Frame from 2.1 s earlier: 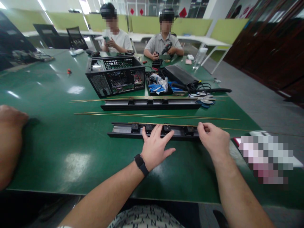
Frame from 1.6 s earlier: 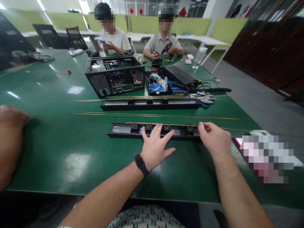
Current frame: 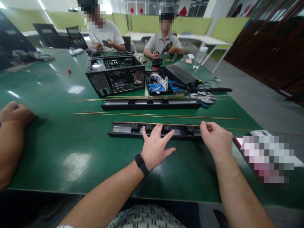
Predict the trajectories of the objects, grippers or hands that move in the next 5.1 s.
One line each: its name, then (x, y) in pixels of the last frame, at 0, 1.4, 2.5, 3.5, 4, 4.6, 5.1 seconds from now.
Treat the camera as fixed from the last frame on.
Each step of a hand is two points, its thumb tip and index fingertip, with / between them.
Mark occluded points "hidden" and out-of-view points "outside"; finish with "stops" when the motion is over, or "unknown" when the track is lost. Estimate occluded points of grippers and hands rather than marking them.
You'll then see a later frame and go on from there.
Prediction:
thin brass rod: (199, 126) (193, 126) (190, 126) (188, 125) (186, 125) (184, 125) (184, 125)

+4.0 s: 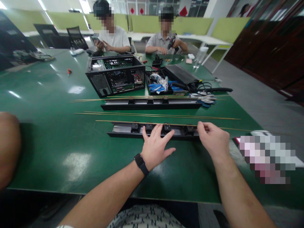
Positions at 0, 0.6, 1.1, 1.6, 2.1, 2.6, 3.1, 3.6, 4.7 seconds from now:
thin brass rod: (187, 125) (184, 125) (184, 125) (181, 125) (172, 125) stops

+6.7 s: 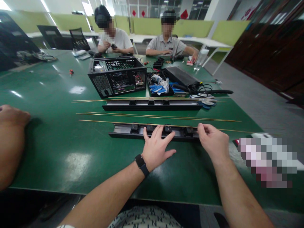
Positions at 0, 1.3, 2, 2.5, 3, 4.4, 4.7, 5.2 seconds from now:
thin brass rod: (172, 126) (173, 126) (172, 126) (172, 126) (172, 126) (166, 126) stops
right hand: (199, 125)/(198, 128) (198, 125)/(197, 128) (198, 125)/(197, 127) (199, 125)/(197, 127) (198, 125)/(197, 127) (201, 125)/(200, 123) (195, 127)/(193, 124) (181, 132)/(178, 126)

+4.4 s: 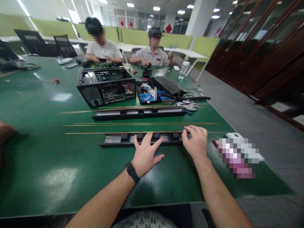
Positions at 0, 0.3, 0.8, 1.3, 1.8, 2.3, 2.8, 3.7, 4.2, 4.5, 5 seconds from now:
thin brass rod: (155, 132) (155, 132) (156, 132) (161, 131) (159, 131) (161, 131) (166, 131) (162, 132) stops
right hand: (185, 130)/(184, 128) (180, 132)/(178, 129) (168, 138)/(166, 133) (178, 127)/(176, 124) (182, 130)/(182, 132) (190, 129)/(188, 135) (193, 129)/(190, 134) (185, 129)/(184, 135) (189, 128)/(188, 133) (189, 129)/(188, 133) (190, 128)/(190, 132)

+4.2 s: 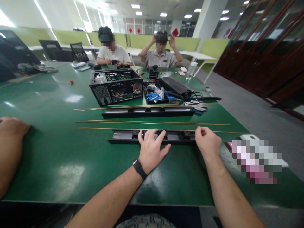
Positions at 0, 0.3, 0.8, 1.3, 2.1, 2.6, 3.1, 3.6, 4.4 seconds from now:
thin brass rod: (169, 130) (170, 130) (170, 130) (168, 130) (165, 130) (161, 130) (158, 130) stops
left hand: (168, 144)/(165, 132) (170, 146)/(163, 130) (171, 147)/(163, 129) (170, 145)/(161, 129) (159, 134)/(158, 129) (153, 132)/(156, 129) (150, 130)/(153, 130) (148, 130)/(151, 129) (154, 132)/(156, 130)
right hand: (199, 128)/(197, 133) (198, 128)/(197, 133) (200, 127)/(199, 132) (198, 128)/(198, 132) (195, 128)/(194, 132) (182, 131)/(183, 127) (182, 132)/(179, 130) stops

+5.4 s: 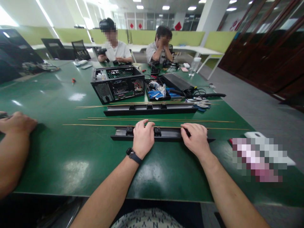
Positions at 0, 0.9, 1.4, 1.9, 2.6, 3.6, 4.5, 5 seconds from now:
thin brass rod: (150, 127) (152, 127) (151, 127) (146, 127) (141, 127) (134, 126) (133, 127) (130, 127)

